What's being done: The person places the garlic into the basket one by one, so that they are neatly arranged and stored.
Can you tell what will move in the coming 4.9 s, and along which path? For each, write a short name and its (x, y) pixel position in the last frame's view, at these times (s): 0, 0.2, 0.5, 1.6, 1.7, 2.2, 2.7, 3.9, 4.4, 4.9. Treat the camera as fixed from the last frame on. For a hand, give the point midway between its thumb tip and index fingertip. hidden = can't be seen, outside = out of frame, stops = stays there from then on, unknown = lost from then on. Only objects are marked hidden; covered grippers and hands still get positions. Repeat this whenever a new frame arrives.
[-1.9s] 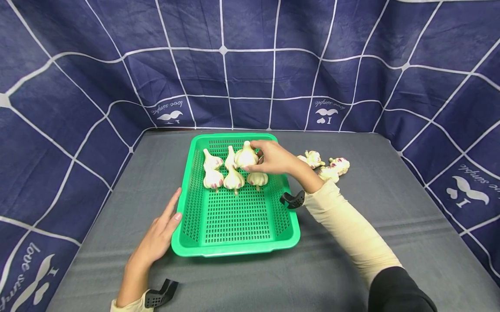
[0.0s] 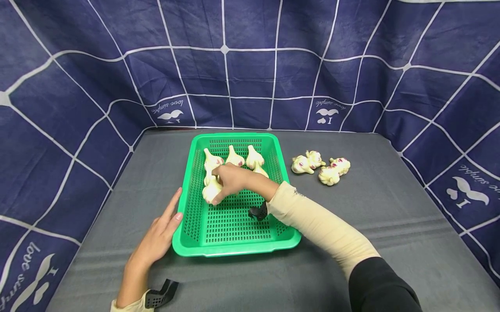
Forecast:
right hand: (208, 194) (208, 200) (207, 200) (213, 186) (214, 181) (232, 169) (248, 167) (265, 159) (283, 156) (312, 159)

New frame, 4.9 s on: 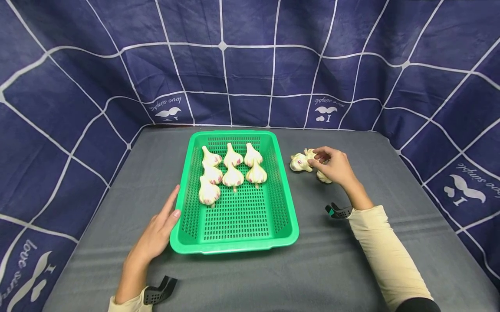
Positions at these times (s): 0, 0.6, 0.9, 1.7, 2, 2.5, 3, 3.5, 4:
white garlic bulb: (323, 177) (323, 177) (327, 174) (327, 175) (327, 176) (326, 174) (324, 168) (319, 168) (316, 164)
right hand: (310, 157) (325, 163) (323, 167) (324, 174) (324, 174) (326, 170) (324, 163) (318, 165) (314, 164)

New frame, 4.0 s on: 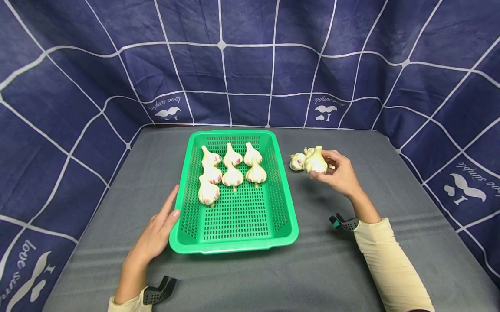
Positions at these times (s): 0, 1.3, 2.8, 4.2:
white garlic bulb: (316, 164) (291, 158) (265, 163) (229, 189)
right hand: (314, 164) (290, 156) (259, 165) (226, 191)

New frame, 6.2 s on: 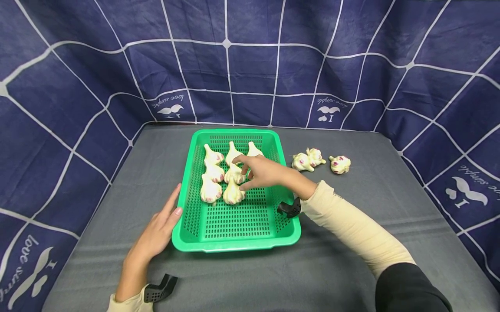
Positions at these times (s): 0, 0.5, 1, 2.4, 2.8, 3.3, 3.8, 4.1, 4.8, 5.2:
white garlic bulb: (340, 165) (340, 165) (340, 165) (340, 165) (340, 165) (339, 164) (338, 163) (339, 162) (335, 151) (326, 150)
right hand: (232, 176) (247, 172) (268, 166) (328, 144) (334, 150) (335, 156) (337, 158) (338, 156) (334, 147) (325, 146)

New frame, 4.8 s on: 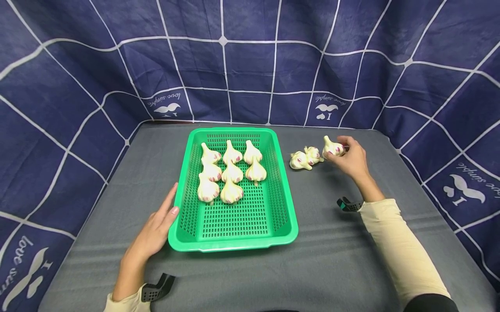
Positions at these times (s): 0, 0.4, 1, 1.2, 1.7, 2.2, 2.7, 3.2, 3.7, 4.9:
white garlic bulb: (333, 150) (323, 149) (313, 153) (310, 153) (303, 155) (291, 158) (273, 166) (257, 176) (252, 186) (253, 190)
right hand: (332, 145) (322, 145) (310, 153) (308, 154) (304, 156) (292, 161) (273, 170) (259, 180) (254, 191) (255, 193)

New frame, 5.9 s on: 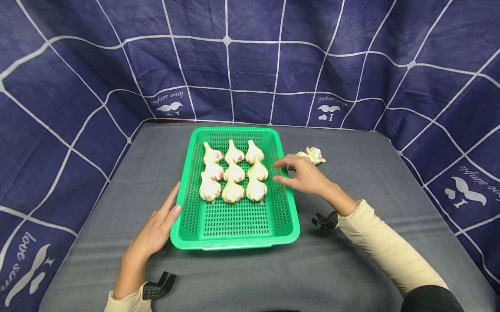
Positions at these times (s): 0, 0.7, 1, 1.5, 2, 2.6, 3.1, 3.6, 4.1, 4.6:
right hand: (271, 175) (302, 155) (313, 152) (317, 156) (317, 157) (314, 156) (318, 156) (315, 154) (307, 154) (297, 160)

